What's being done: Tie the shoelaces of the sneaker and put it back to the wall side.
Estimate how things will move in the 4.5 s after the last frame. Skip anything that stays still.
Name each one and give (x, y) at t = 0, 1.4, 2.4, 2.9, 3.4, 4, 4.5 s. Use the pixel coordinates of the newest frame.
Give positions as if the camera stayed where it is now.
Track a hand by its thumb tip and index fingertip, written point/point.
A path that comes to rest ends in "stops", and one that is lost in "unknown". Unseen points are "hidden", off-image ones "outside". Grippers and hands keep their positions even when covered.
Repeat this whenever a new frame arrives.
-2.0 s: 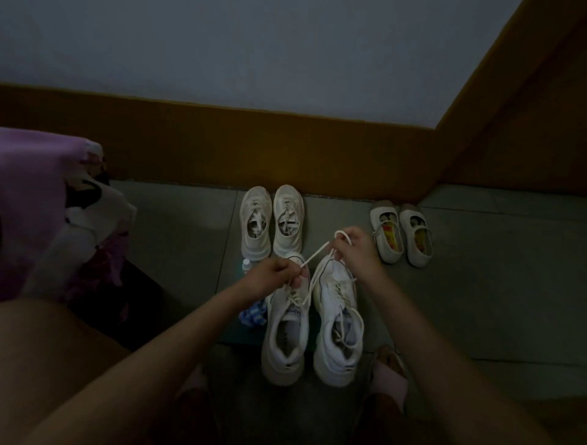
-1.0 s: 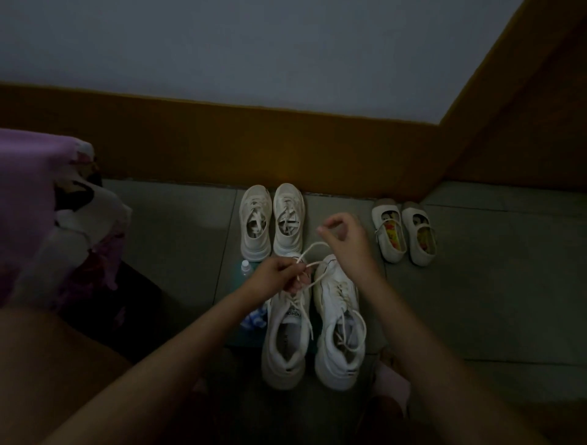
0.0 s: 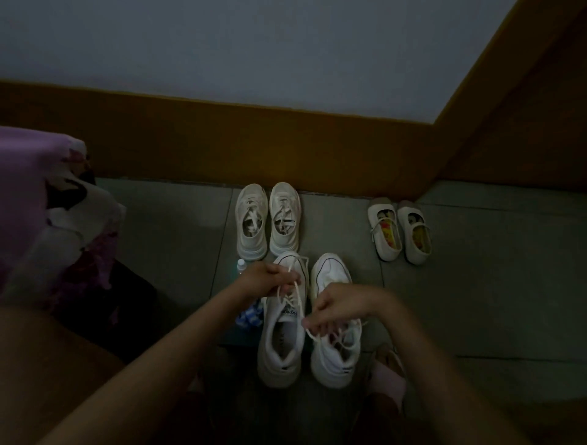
left hand: (296, 276)/(299, 280) (287, 276)/(290, 273) (270, 303)/(267, 302) (284, 268)/(283, 285) (285, 280)/(294, 293) (292, 277)/(292, 296) (294, 271)/(296, 297)
right hand: (303, 322)/(313, 331) (297, 278)/(298, 281) (318, 300)/(320, 305) (320, 308)/(321, 309) (291, 273)/(297, 280) (292, 284)/(288, 277) (292, 282)/(290, 278)

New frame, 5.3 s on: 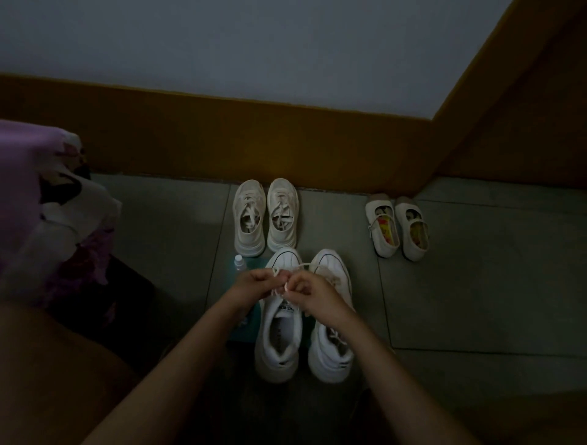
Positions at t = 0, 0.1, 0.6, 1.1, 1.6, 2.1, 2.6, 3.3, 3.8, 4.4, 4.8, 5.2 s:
white sneaker with dark trim: (280, 317) (280, 318) (281, 318) (281, 317) (282, 317) (282, 317) (282, 318) (293, 303) stops
white sneaker with dark trim: (330, 323) (330, 323) (330, 323) (330, 323) (330, 323) (330, 323) (330, 323) (336, 319) (340, 319) stops
left hand: (284, 279)/(287, 282) (285, 282)/(284, 283) (285, 285)/(286, 282) (287, 287)/(282, 282) (251, 282)/(253, 294) (245, 284)/(247, 296) (245, 287)/(246, 294) (334, 308)/(345, 301) (334, 264)/(341, 277) (331, 250)/(340, 243) (355, 273)/(359, 268) (340, 258)/(347, 259)
right hand: (283, 292)/(287, 289) (287, 292)/(286, 287) (292, 285)/(281, 278) (295, 286)/(292, 288) (317, 292)/(318, 290) (320, 293)/(319, 298) (320, 296)/(319, 301) (346, 322)/(361, 321) (360, 262)/(370, 274) (364, 233)/(364, 247) (348, 239)/(344, 249) (348, 252)/(350, 256)

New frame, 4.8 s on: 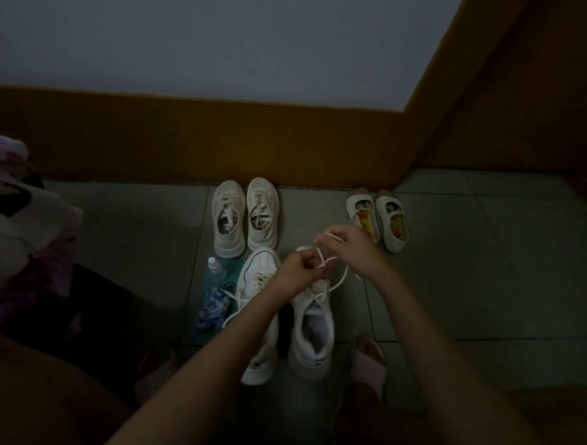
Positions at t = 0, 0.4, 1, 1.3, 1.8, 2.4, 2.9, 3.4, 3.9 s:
left hand: (327, 269)/(331, 263) (312, 254)/(320, 256) (313, 260)/(320, 266) (315, 270)/(317, 266) (315, 271)/(322, 268) (309, 274)/(311, 267) (303, 269)/(308, 269) (295, 283)/(298, 267) (293, 290)/(290, 288)
right hand: (318, 235)/(314, 245) (319, 248)/(322, 252) (324, 251)/(330, 254) (318, 306)/(319, 306) (325, 282)/(315, 269) (364, 271)/(357, 268) (330, 282)/(328, 278) (329, 295)/(329, 290) (339, 300)/(343, 304)

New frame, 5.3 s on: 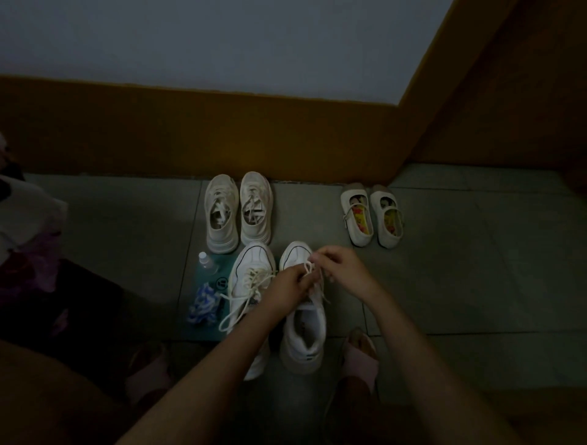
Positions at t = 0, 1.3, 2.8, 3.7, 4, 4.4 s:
left hand: (318, 271)/(317, 281) (306, 281)/(307, 276) (280, 285)/(283, 293) (273, 289)/(278, 295) (269, 291)/(273, 296) (277, 289)/(276, 300)
right hand: (312, 257)/(310, 263) (311, 287)/(308, 288) (337, 289)/(337, 298) (335, 284)/(332, 293) (338, 286)/(333, 293) (331, 277)/(330, 284)

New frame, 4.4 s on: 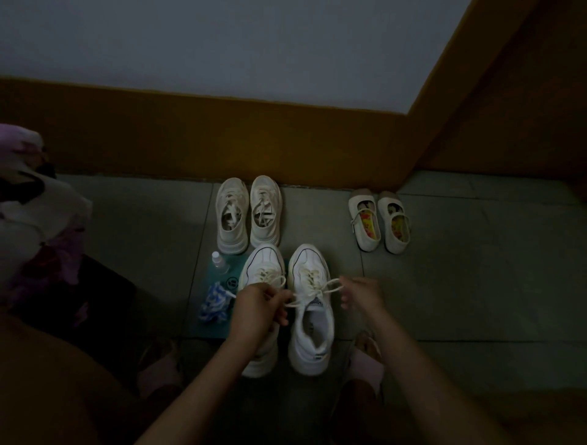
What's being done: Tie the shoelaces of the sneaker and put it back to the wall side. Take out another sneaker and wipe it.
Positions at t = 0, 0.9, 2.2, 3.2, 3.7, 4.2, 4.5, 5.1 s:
white sneaker with dark trim: (261, 309) (263, 304) (302, 205) (295, 211) stops
white sneaker with dark trim: (310, 309) (310, 307) (330, 216) stops
cream mesh sneaker: (232, 216) (232, 216) (232, 216) (232, 215) (233, 217) (231, 193) (242, 206) (263, 297)
cream mesh sneaker: (266, 212) (266, 212) (266, 212) (264, 211) (264, 213) (265, 197) (283, 208) (309, 302)
left hand: (288, 288)/(286, 299) (272, 292)/(250, 277) (312, 204)/(290, 192) (253, 199)/(223, 196) (244, 207)/(219, 197) (232, 181)/(215, 171) (242, 193)/(225, 185) (272, 285)/(249, 269)
right hand: (339, 279)/(338, 286) (307, 298)/(324, 280) (326, 204)/(339, 201) (251, 198)/(278, 187) (252, 205)/(281, 189) (264, 187)/(281, 174) (281, 195)/(297, 179) (308, 290)/(327, 268)

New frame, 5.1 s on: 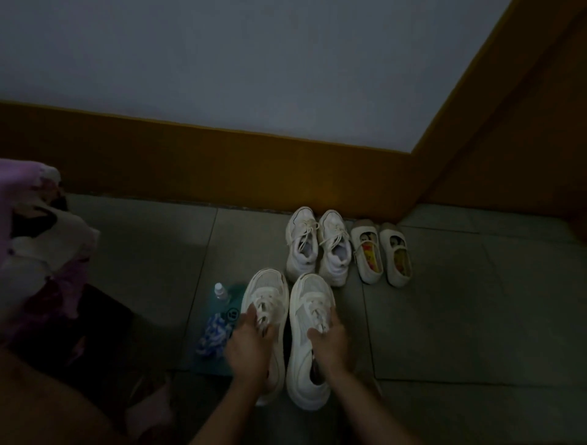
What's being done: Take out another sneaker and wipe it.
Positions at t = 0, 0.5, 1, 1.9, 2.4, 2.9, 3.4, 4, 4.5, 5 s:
small clear spray bottle: (223, 295) (223, 295) (223, 295) (220, 292) (296, 244) (322, 262) (312, 266) (329, 266) (344, 280) (348, 285)
blue and white cloth: (215, 335) (215, 335) (218, 328) (211, 316) (229, 273) (232, 277) (229, 276) (227, 276) stops
left hand: (275, 321)/(252, 303) (276, 328)/(249, 308) (235, 333)/(212, 325) (210, 316)/(202, 309) (231, 270)/(222, 263) (236, 274)/(228, 266) (231, 273)/(222, 265) (230, 274)/(221, 265) (228, 276)/(218, 267) (226, 276)/(216, 266)
right hand: (311, 328)/(330, 305) (297, 336)/(328, 314) (279, 300)/(289, 279) (211, 289)/(215, 289) (299, 231)/(283, 236) (307, 249)/(316, 268) (300, 261)/(318, 271) (316, 259)/(327, 270) (335, 270)/(339, 290) (340, 275)/(346, 295)

